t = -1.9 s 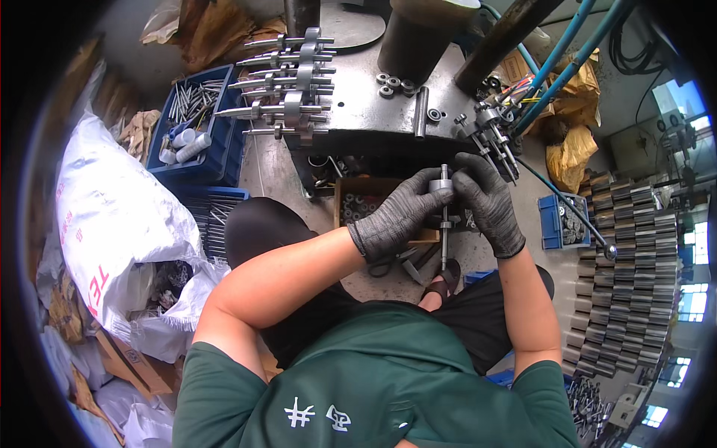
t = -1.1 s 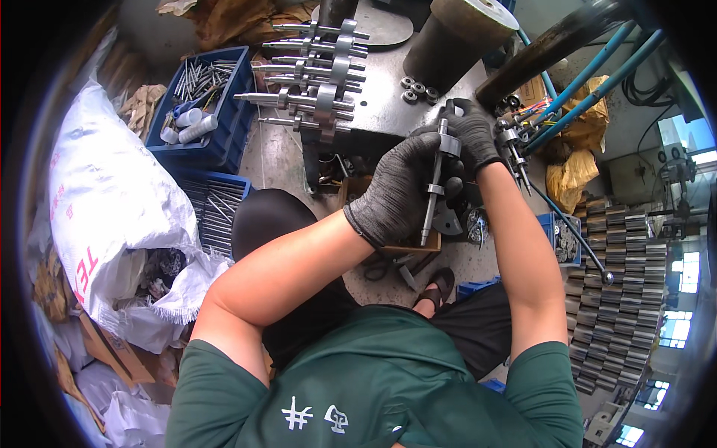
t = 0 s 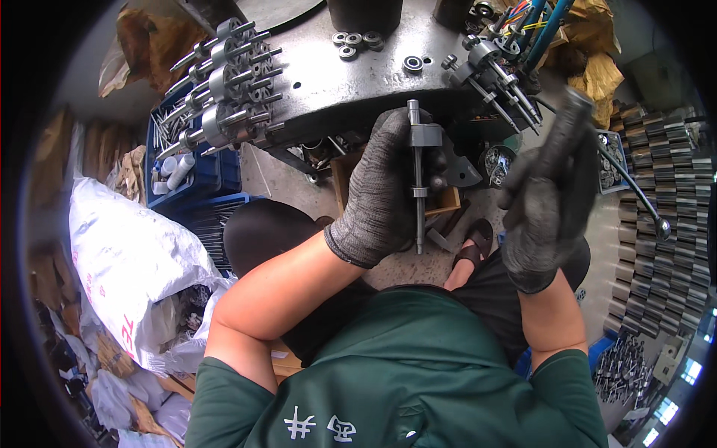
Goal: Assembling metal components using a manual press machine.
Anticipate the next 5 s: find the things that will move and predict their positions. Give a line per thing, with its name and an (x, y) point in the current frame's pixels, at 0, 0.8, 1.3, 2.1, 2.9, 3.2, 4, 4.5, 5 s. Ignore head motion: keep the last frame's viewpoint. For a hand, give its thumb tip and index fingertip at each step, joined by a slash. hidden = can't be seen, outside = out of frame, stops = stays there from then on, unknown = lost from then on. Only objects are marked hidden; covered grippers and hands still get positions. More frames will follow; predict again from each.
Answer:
steel shaft assembly with rotor and bearing: (419, 162) (418, 171) (417, 173) (430, 183) (429, 187) (424, 180) (426, 182) (426, 188) (431, 190)
thick steel rod: (557, 151) (559, 151) (473, 155) (464, 162) (464, 166) (531, 159) (509, 166) (470, 171) (565, 183)
left hand: (399, 114)/(427, 117) (389, 116)/(434, 132) (384, 117)/(441, 139) (411, 131)/(442, 149) (414, 143)/(440, 157) (398, 123)/(455, 154) (394, 116)/(454, 141) (394, 130)/(447, 154) (408, 132)/(455, 145)
right hand: (530, 179)/(559, 112) (542, 182)/(539, 104) (491, 161)/(457, 116) (462, 184)/(466, 125) (465, 178)/(455, 133) (548, 161)/(496, 105) (528, 178)/(478, 118) (462, 197)/(450, 135) (544, 211)/(588, 127)

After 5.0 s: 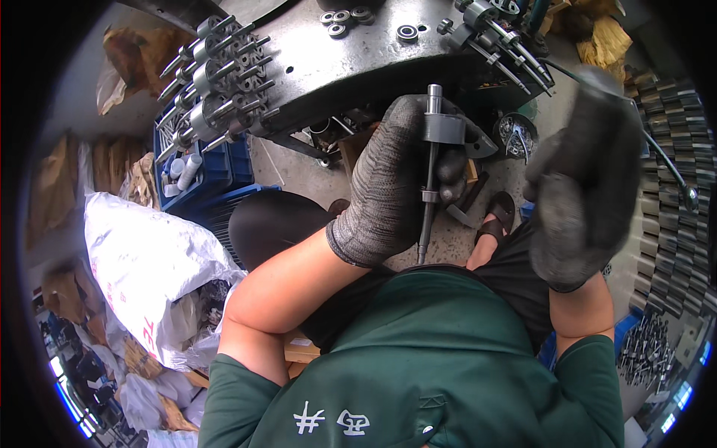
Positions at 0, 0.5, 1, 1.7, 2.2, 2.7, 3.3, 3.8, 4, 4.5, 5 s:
steel shaft assembly with rotor and bearing: (434, 159) (424, 160) (432, 172) (442, 174) (434, 167) (426, 160) (427, 163) (431, 166) (425, 166) (430, 172) (432, 169)
thick steel rod: (583, 134) (503, 124) (522, 120) (503, 116) (494, 118) (460, 128) (464, 131) (523, 119) (543, 136) (526, 115) (474, 144)
left hand: (399, 98)/(455, 109) (390, 98)/(455, 111) (400, 116)/(446, 118) (426, 117)/(454, 112) (418, 115)/(443, 115) (409, 115)/(429, 118) (394, 109)/(446, 124) (386, 97)/(457, 112) (386, 96)/(457, 114) (396, 102)/(469, 121) (404, 113)/(455, 128)
right hand: (561, 173)/(601, 73) (534, 126)/(468, 72) (495, 157)/(517, 64) (490, 120)/(492, 72) (501, 104)/(483, 79) (459, 152)/(446, 87) (493, 148)/(489, 71) (544, 133)/(498, 74) (544, 160)/(552, 71) (539, 128)/(488, 76) (489, 169)/(467, 97)

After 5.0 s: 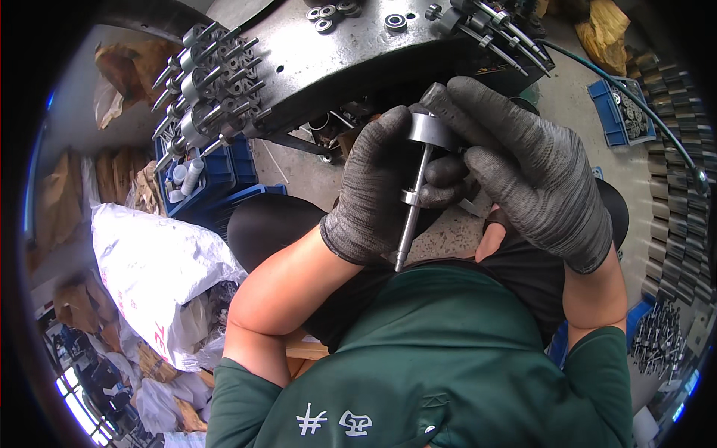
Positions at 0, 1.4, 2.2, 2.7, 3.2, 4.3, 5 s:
steel shaft assembly with rotor and bearing: (425, 159) (437, 169) (427, 162) (424, 170) (414, 163) stops
thick steel rod: (468, 130) (494, 103) (513, 99) (483, 105) (412, 141) (411, 139) (430, 140)
left hand: (391, 103)/(447, 115) (407, 108)/(453, 117) (385, 98)/(448, 102) (414, 112)/(450, 111) (379, 90)/(423, 108) (375, 90)/(433, 116) (371, 91)/(430, 121)
right hand: (486, 156)/(457, 81) (463, 131)/(474, 62) (458, 136)/(469, 63) (480, 109)/(465, 70) (452, 158)/(435, 90) (470, 147)/(441, 82) (456, 156)/(427, 78)

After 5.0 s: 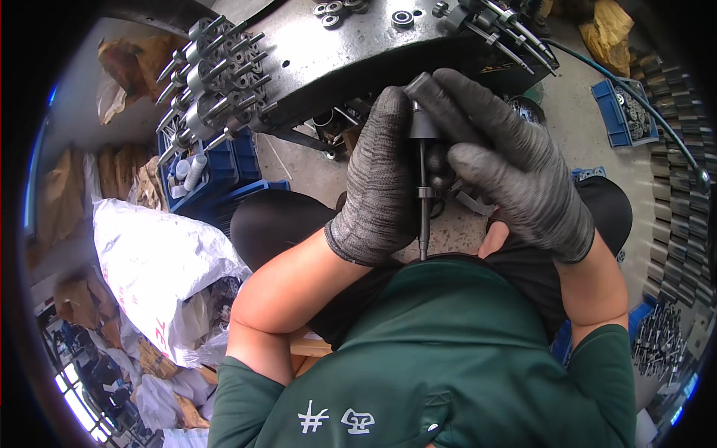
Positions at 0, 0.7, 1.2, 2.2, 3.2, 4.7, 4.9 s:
steel shaft assembly with rotor and bearing: (422, 155) (434, 169) (438, 171) (360, 98) (343, 67) (182, 26) (176, 29)
thick steel rod: (454, 123) (514, 93) (487, 95) (385, 28) stops
left hand: (379, 85)/(437, 116) (387, 92)/(447, 101) (415, 120)/(444, 111) (323, 71)/(328, 62) (364, 92)/(319, 35) (189, 27)/(183, 6) (161, 87)/(142, 72)
right hand: (464, 151)/(436, 73) (509, 110)/(469, 55) (453, 157)/(453, 67) (397, 52)/(385, 39) (481, 155)/(468, 126) (395, 118)/(378, 102) (395, 44)/(380, 33)

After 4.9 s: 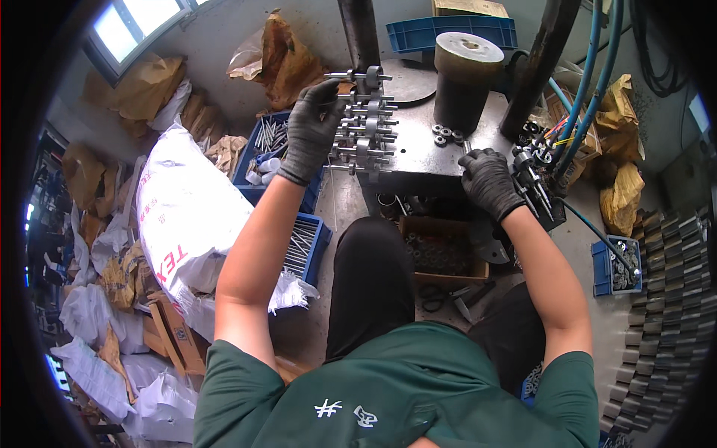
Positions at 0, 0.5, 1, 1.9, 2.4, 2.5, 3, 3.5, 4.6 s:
thin steel shaft: hidden hidden hidden (300, 227) (490, 226) (498, 217) (489, 243) stops
small ball bearing: (457, 134) (453, 129) (449, 123) (482, 236) (508, 219) (508, 219) (509, 218) (506, 225) (506, 225)
left hand: (342, 107)/(338, 87) (325, 278)/(324, 273) (305, 253)/(303, 248) (284, 236)/(283, 235) (490, 214)/(487, 211) (500, 228)/(500, 222) (485, 261)/(482, 251) (481, 261)/(479, 256) (485, 259)/(484, 251)
right hand: (468, 173)/(463, 163) (447, 138)/(443, 129) (457, 128)/(448, 116) (481, 242)/(480, 231) (508, 224)/(505, 220) (511, 229)/(508, 225) (512, 224)/(511, 212) (515, 222)/(506, 217) (510, 223)/(501, 214)

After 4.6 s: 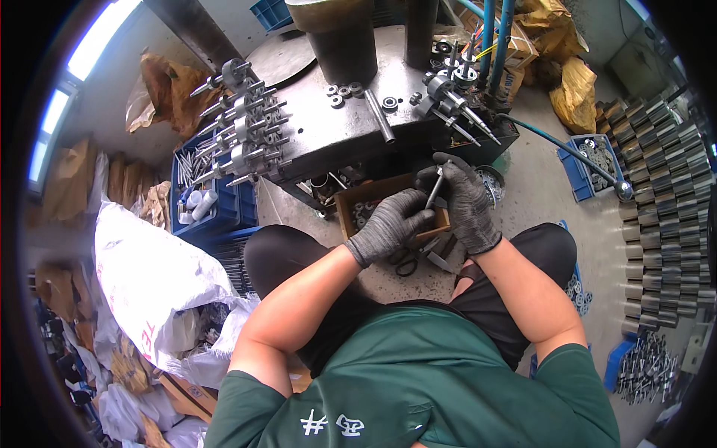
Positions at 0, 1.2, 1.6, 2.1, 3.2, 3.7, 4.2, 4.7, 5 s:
thin steel shaft: (432, 196) hidden hidden hidden hidden hidden (443, 188) (413, 171) (414, 167)
small ball bearing: (441, 170) hidden hidden hidden hidden hidden (442, 174) (413, 171) (411, 159)
round slotted metal rotor: hidden hidden hidden hidden (564, 254) (578, 253) (432, 141) outside outside
left hand: (432, 215)/(430, 205) (414, 226)/(418, 218) (398, 231)/(399, 224) (394, 233)/(393, 224) (399, 245)/(399, 234) (428, 251)/(434, 237) (447, 213)/(455, 190) (434, 203)/(434, 192) (430, 186)/(432, 180)
right hand: (447, 166)/(434, 158) (581, 245)/(581, 236) (561, 272)/(561, 265) (552, 246)/(553, 239) (559, 253)/(570, 255) (557, 273)/(587, 232) (425, 155)/(430, 120) (402, 8)/outside outside

